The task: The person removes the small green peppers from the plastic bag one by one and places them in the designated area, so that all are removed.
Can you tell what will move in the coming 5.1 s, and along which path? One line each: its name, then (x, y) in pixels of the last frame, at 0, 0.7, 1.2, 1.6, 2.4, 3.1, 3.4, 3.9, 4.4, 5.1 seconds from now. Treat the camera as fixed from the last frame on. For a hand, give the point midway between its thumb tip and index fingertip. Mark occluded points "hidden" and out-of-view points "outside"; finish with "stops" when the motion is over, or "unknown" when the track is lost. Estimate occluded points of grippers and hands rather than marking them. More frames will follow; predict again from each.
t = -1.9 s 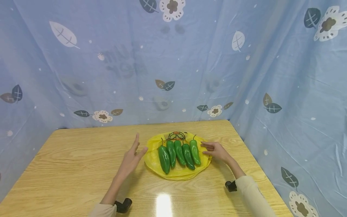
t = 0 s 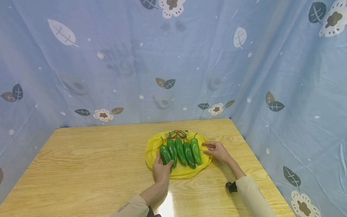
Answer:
green pepper: (166, 156) (166, 156) (162, 151) (166, 147) (163, 140) (151, 139) (143, 140) (131, 140) (128, 137) (132, 133)
left hand: (166, 157) (166, 158) (163, 155) (166, 150) (162, 146) (151, 144) (143, 145) (131, 145) (129, 141) (132, 137)

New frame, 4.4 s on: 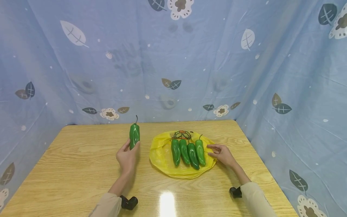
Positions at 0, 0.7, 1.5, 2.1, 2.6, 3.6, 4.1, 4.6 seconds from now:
green pepper: (134, 136) (138, 132) (140, 140) stops
left hand: (134, 140) (138, 136) (139, 144) (139, 143) (136, 141) (149, 144) (164, 145) (178, 148)

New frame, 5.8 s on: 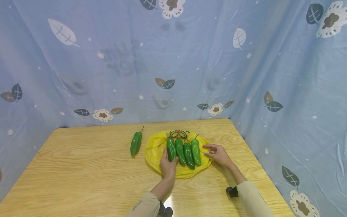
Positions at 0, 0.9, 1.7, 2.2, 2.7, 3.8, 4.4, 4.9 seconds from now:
green pepper: (171, 149) (170, 145) (166, 140) (161, 137) (152, 135) (123, 138) (121, 141) (121, 138)
left hand: (172, 154) (169, 149) (167, 145) (162, 141) (151, 140) (124, 144) (121, 147) (121, 143)

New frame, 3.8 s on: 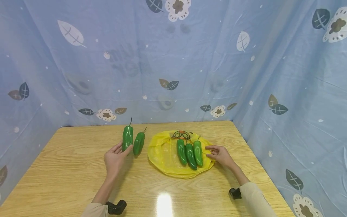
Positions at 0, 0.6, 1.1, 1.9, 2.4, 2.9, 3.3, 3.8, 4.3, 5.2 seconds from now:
left hand: (128, 144) (124, 146) (124, 143) (127, 143) (129, 143) (126, 144) (127, 145) (124, 144) (119, 141) (147, 140)

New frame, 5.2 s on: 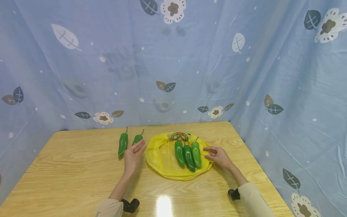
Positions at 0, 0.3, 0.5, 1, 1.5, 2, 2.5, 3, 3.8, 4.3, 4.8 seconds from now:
green pepper: (179, 154) (179, 154) (179, 154) (179, 154) (179, 154) (179, 154) (180, 151) (180, 150) (178, 149) (176, 144) (171, 138)
left hand: (145, 143) (151, 144) (155, 145) (166, 146) (172, 146) (177, 148) (180, 153) (179, 154) (178, 154) (176, 149) (170, 143)

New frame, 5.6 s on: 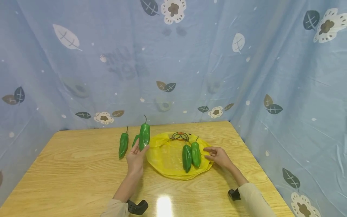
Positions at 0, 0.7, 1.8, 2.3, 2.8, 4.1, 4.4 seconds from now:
green pepper: (144, 137) (126, 140) (107, 143) (107, 143) (110, 143) stops
left hand: (144, 142) (125, 145) (105, 148) (105, 147) (107, 148) stops

